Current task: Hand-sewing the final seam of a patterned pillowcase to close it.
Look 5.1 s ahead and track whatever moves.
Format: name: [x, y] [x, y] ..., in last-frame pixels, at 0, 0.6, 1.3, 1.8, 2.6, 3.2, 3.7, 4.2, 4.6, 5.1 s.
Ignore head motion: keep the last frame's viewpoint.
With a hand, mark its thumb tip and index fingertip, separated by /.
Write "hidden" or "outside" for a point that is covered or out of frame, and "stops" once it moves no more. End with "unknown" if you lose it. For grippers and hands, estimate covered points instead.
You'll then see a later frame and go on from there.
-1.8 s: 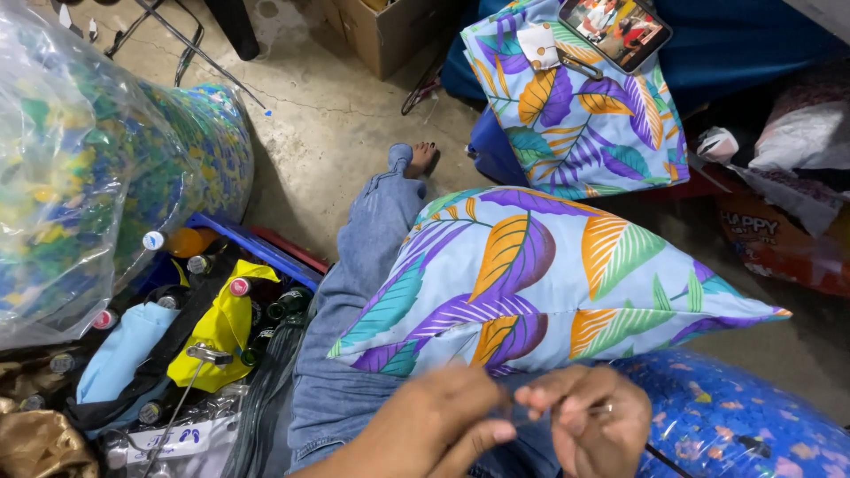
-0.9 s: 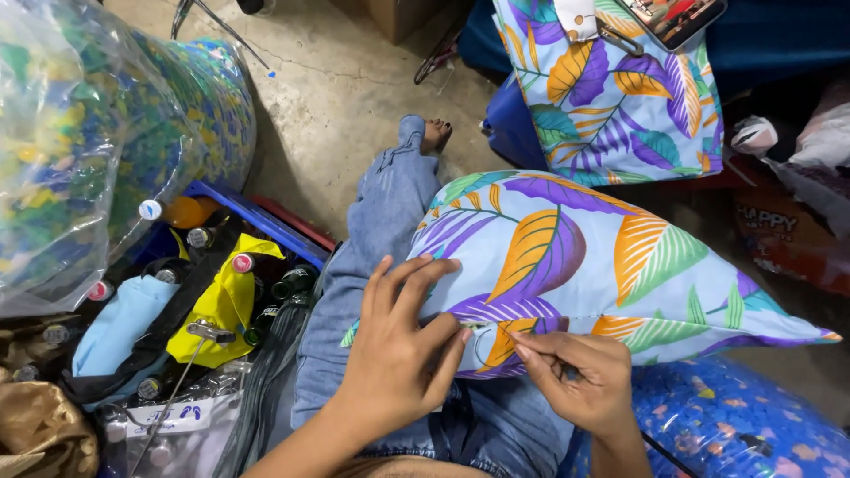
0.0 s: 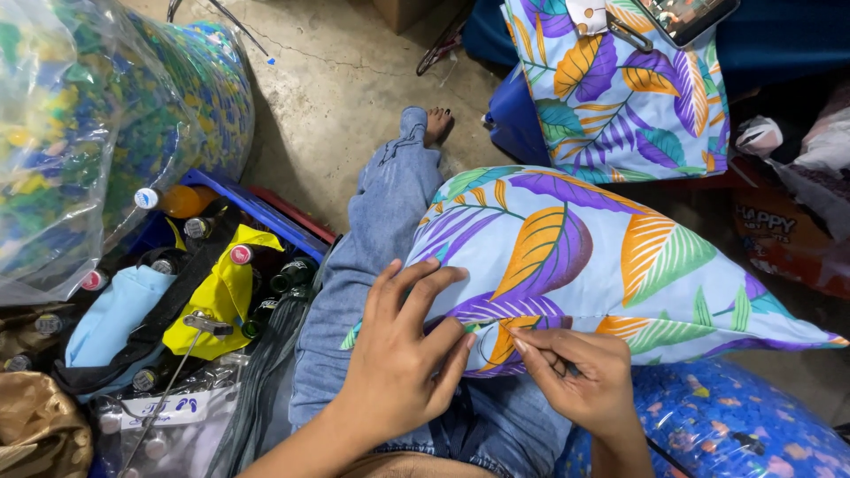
leaf-patterned stuffed pillow: [580, 272] [574, 276] [573, 276] [574, 277] [589, 283] [591, 287] [610, 291] [607, 290] [607, 293] [597, 284]
sewing needle with thread: [505, 332] [500, 328] [499, 327] [487, 331] hidden hidden hidden hidden hidden hidden
left hand: [471, 335]/[452, 337] [472, 324]/[441, 345] [469, 320]/[448, 328] [473, 324]/[470, 320] [236, 328]/[243, 323] [487, 340]/[505, 309] [493, 348]/[469, 347] [465, 331]/[451, 336] [465, 332]/[450, 338] outside/[564, 457]
right hand: [518, 345]/[516, 332] [514, 336]/[515, 329] [519, 326]/[513, 320] [505, 327]/[501, 323] [592, 307]/[591, 300] [787, 329]/[734, 321] outside/[767, 345] outside/[761, 347] outside/[763, 350] [601, 435]/[601, 422]

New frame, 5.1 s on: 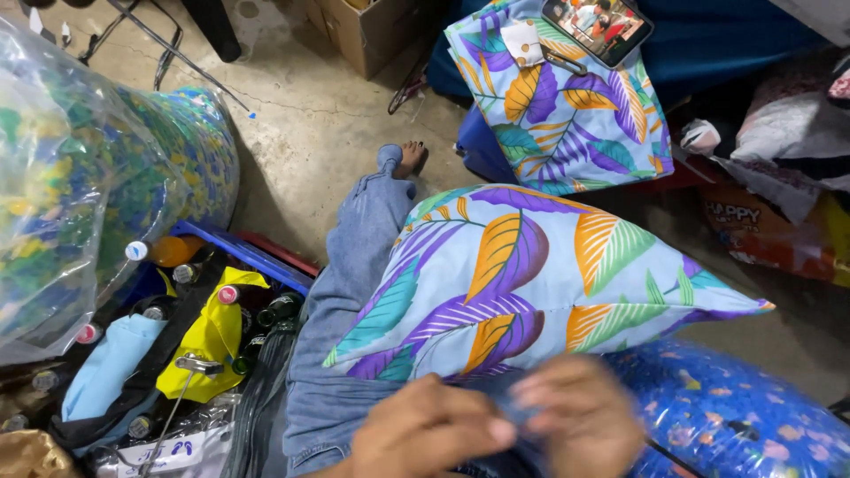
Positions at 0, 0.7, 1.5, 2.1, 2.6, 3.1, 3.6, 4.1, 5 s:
leaf-patterned stuffed pillow: [539, 281] [539, 281] [539, 281] [539, 281] [539, 281] [528, 265] stops
sewing needle with thread: hidden hidden hidden hidden hidden [488, 304] [474, 308] [470, 309] [463, 316]
left hand: [470, 461]/[500, 426] [483, 429]/[455, 361] [463, 177]/[448, 155] [444, 174]/[430, 156] [406, 166]/[419, 160] [453, 332]/[438, 316] [440, 327]/[421, 328] [432, 323]/[428, 328] [429, 325]/[425, 327]
right hand: [546, 412]/[550, 402] [512, 396]/[495, 373] [448, 411]/[420, 411] [427, 426]/[404, 414] [626, 246]/[639, 257] [510, 304]/[495, 297] [508, 299]/[486, 296] [507, 299]/[484, 296] [493, 305]/[479, 307]

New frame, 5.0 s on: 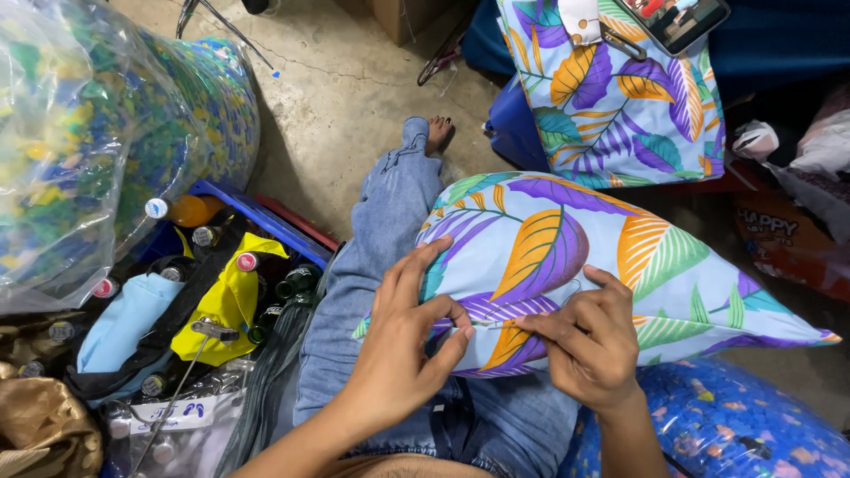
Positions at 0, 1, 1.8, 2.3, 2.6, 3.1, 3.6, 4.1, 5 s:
leaf-patterned stuffed pillow: [578, 275] [576, 275] [575, 275] [566, 276] [569, 277] [571, 283] [559, 287] [551, 284] [587, 285]
sewing needle with thread: [503, 323] [498, 326] [460, 331] [459, 331] [461, 330] [506, 328] [558, 326] [620, 323] hidden
left hand: [468, 331]/[463, 331] [471, 326]/[463, 327] [373, 176]/[381, 173] [399, 176]/[400, 172] [408, 172]/[411, 170] [430, 175]/[448, 174] [426, 176]/[449, 176] [493, 331]/[497, 354] [415, 283]/[421, 300]
right hand: [537, 315]/[523, 316] [525, 321]/[516, 323] [465, 339]/[465, 332] [464, 351]/[470, 349] [462, 337]/[468, 335] [469, 337]/[469, 335] [459, 346]/[458, 335] [684, 313]/[793, 330] [815, 332]/[746, 337]

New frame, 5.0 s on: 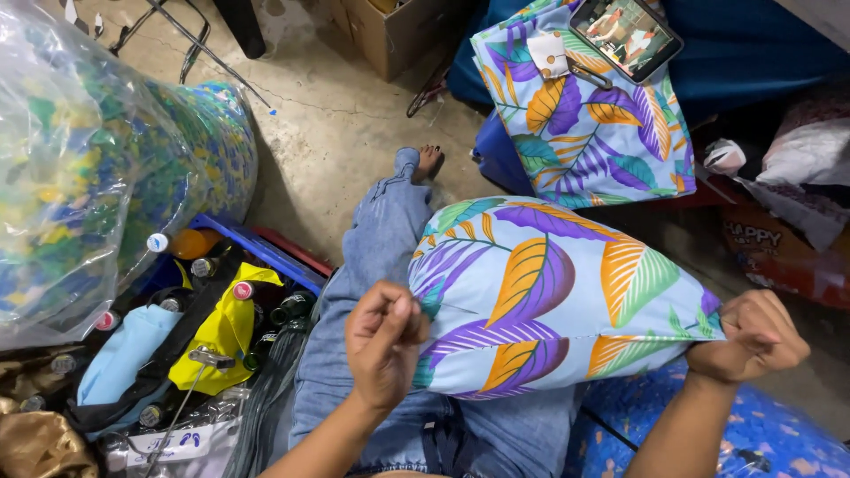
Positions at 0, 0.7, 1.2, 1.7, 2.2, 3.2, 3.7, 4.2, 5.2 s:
leaf-patterned stuffed pillow: [563, 297] [562, 300] [553, 294] [553, 294] [551, 287] [548, 277] [546, 281] [548, 282] [558, 285]
sewing needle with thread: hidden hidden [497, 422] [492, 391] [495, 341] [476, 336] [471, 341] [464, 343] [524, 312]
left hand: [406, 302]/[412, 318] [366, 300]/[374, 310] [470, 424]/[475, 425] [468, 418]/[474, 398] [414, 352]/[404, 337] [405, 343]/[397, 350] [397, 333]/[391, 343] [403, 318]/[396, 328] [349, 342]/[379, 318]
right hand: [774, 333]/[721, 342] [765, 325]/[718, 344] [514, 451]/[511, 422] [532, 421]/[527, 416] [505, 346]/[505, 338] [496, 332]/[490, 323] [493, 336]/[483, 329] [487, 334]/[476, 332] [552, 314]/[547, 313]

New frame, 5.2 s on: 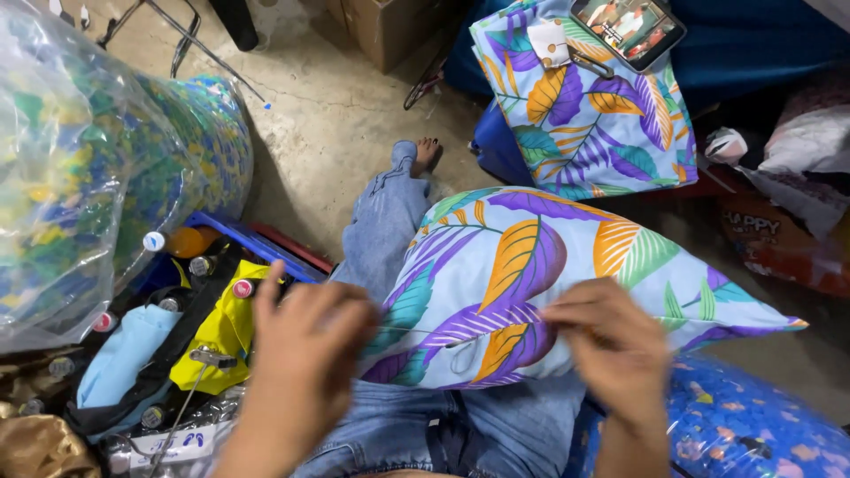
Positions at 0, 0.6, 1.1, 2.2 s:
left hand: [346, 348]/[376, 323] [391, 281]/[393, 287] [346, 317]/[351, 317] [451, 403]/[445, 365]
right hand: [553, 315]/[547, 314] [811, 306]/[735, 320] [849, 342]/[762, 353] [740, 416]/[659, 355]

